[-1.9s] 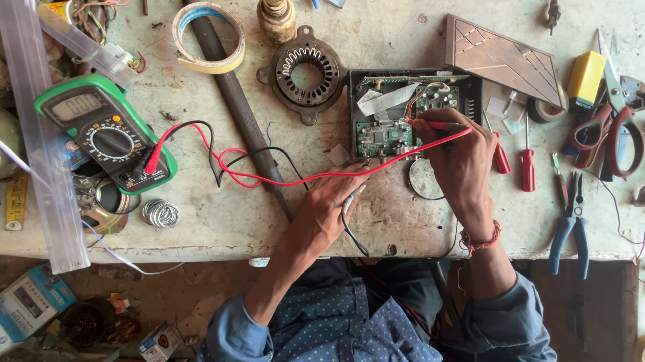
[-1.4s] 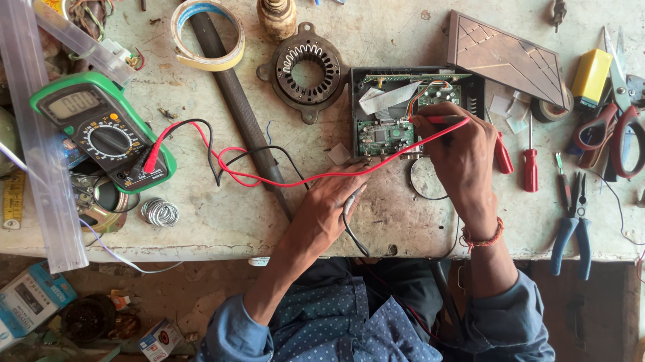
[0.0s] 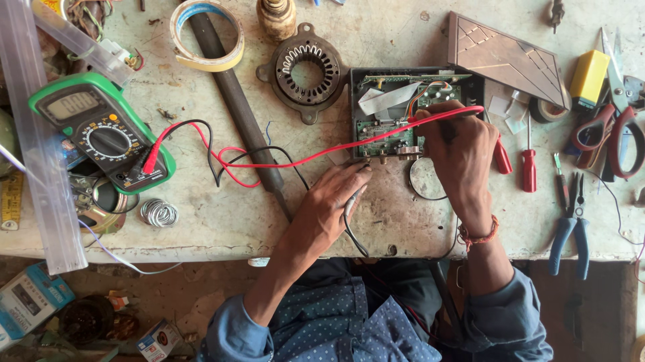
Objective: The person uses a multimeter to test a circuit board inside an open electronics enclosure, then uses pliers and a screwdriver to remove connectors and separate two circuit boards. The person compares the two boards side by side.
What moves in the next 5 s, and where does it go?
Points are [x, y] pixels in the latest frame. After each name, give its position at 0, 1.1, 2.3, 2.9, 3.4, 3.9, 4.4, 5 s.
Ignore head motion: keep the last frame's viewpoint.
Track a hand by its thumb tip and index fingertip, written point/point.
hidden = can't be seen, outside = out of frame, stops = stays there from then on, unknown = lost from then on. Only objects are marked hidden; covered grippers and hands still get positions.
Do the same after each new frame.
red multimeter probe with lead: [433, 117] [442, 123] [446, 126] [443, 125] [417, 167] [300, 217] [226, 124] [208, 49]
black multimeter probe with lead: [352, 199] [352, 199] [351, 200] [351, 203] [338, 210] [287, 244] [215, 90] [254, 104]
left hand: [358, 197]/[367, 172] [358, 196]/[368, 170] [361, 191]/[367, 173] [357, 198]/[367, 172] [357, 200]/[359, 181] [322, 213]/[325, 216] [232, 89]/[207, 92] [173, 109]/[172, 80]
right hand: [423, 112]/[423, 115] [426, 118]/[426, 116] [427, 120]/[430, 116] [428, 122]/[427, 120] [401, 166]/[407, 158] [342, 273]/[356, 255] [361, 280]/[370, 256] [315, 287]/[325, 261]

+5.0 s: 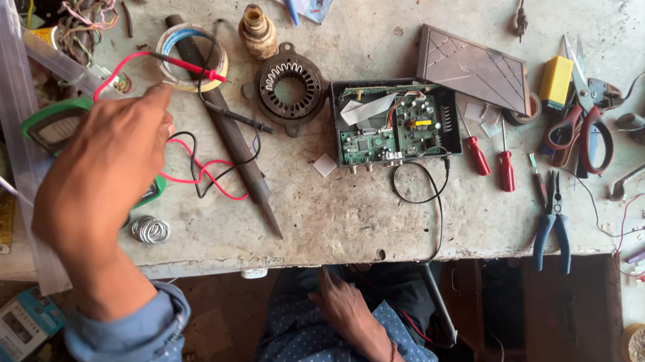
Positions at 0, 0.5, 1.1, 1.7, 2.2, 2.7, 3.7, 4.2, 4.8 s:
open black electronics enclosure with circuit boards: [395, 123] [395, 123] [395, 123] [395, 123] [393, 123] [390, 123] [391, 140] [391, 145] [388, 137]
black power cord: [437, 195] [437, 195] [437, 195] [437, 195] [428, 205] [438, 186] [467, 188] stops
left hand: [162, 127]/[161, 100] [302, 192]/[315, 166] [324, 234]/[345, 211] [325, 211]/[334, 189] [349, 180]/[357, 146] [344, 173]/[352, 138] [365, 216]/[359, 170] [360, 221]/[359, 179] [365, 217]/[361, 168]
right hand: [311, 297]/[321, 270] [313, 286]/[321, 274] [341, 251]/[340, 227] [353, 331]/[357, 327] [469, 350]/[432, 328] outside [370, 212]/[374, 210] [368, 208]/[361, 228] [369, 209]/[373, 203]

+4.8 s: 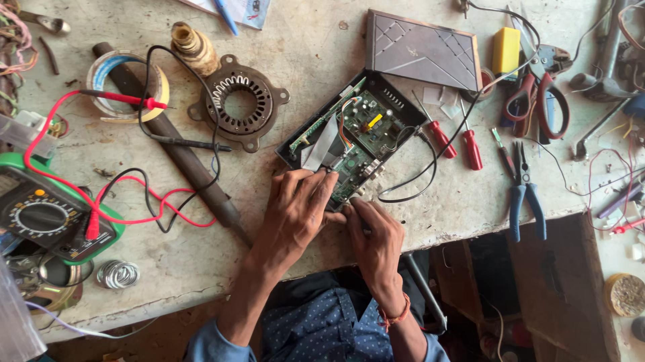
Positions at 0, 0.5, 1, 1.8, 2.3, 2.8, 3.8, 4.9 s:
open black electronics enclosure with circuit boards: [353, 136] [354, 135] [352, 135] [352, 136] [353, 140] [354, 139] [354, 128] [355, 123]
blue-handled needle-nose pliers: [524, 183] [524, 183] [524, 183] [524, 183] [524, 183] [524, 183] [528, 194] [333, 234]
left hand: [346, 217]/[333, 170] [334, 208]/[336, 169] [322, 197]/[331, 164] [324, 199]/[333, 167] [322, 203]/[332, 169] [324, 203]/[333, 170] [339, 192]/[330, 166] [321, 182]/[319, 163]
right hand: [349, 208]/[353, 201] [358, 201]/[351, 204] [353, 203]/[359, 200] [352, 210]/[356, 206] [355, 205]/[351, 224] [354, 208]/[357, 200] [534, 199]/[528, 200] [360, 259]/[330, 256]

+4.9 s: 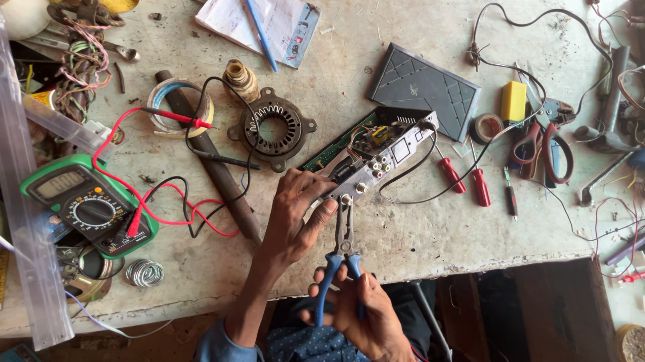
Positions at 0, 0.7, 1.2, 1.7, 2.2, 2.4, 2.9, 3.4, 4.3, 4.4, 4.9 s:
blue-handled needle-nose pliers: [345, 252] [336, 255] [339, 256] [367, 253] [335, 257] [330, 256] [334, 261] [362, 262] [437, 247] [444, 229] [446, 188]
left hand: [337, 202]/[335, 186] [339, 203]/[338, 188] [340, 203]/[337, 189] [346, 206]/[342, 191] [345, 209]/[344, 193] [345, 209]/[343, 191] [347, 213]/[344, 193] [355, 215]/[348, 197] [364, 227]/[355, 198] [367, 226]/[356, 198] [344, 226]/[353, 201]
right hand: [368, 281]/[339, 276] [355, 279]/[331, 282] [357, 281]/[337, 293] [398, 265]/[377, 283] [347, 285]/[326, 293] [342, 284]/[319, 289] [343, 286]/[328, 296] [381, 282]/[362, 294] [453, 278]/[458, 258] [448, 250]/[457, 231] [373, 227]/[377, 220]

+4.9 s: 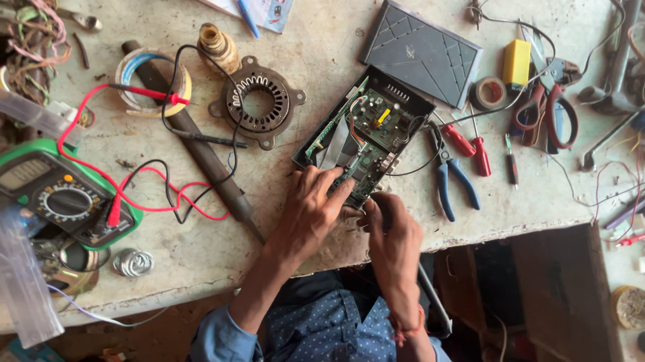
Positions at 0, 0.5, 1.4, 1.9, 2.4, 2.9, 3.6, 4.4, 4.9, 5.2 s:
open black electronics enclosure with circuit boards: [364, 134] [362, 134] [374, 135] [361, 141] [346, 141] [341, 139] [371, 136] [371, 135] [370, 134] [361, 136]
left hand: [341, 204]/[349, 178] [360, 215]/[348, 181] [354, 203]/[351, 185] [348, 210]/[347, 187] [327, 215]/[335, 187] [330, 216]/[330, 185] [360, 210]/[357, 179] [371, 212]/[360, 181] [344, 202]/[353, 177] [356, 212]/[349, 180]
right hand: [371, 203]/[374, 197] [369, 204]/[367, 202] [380, 202]/[381, 210] [368, 203]/[366, 221] [355, 209]/[355, 210] [349, 210]/[350, 203] [378, 198]/[379, 198] [385, 192]/[383, 202] [377, 196]/[382, 197] [370, 203]/[375, 199]

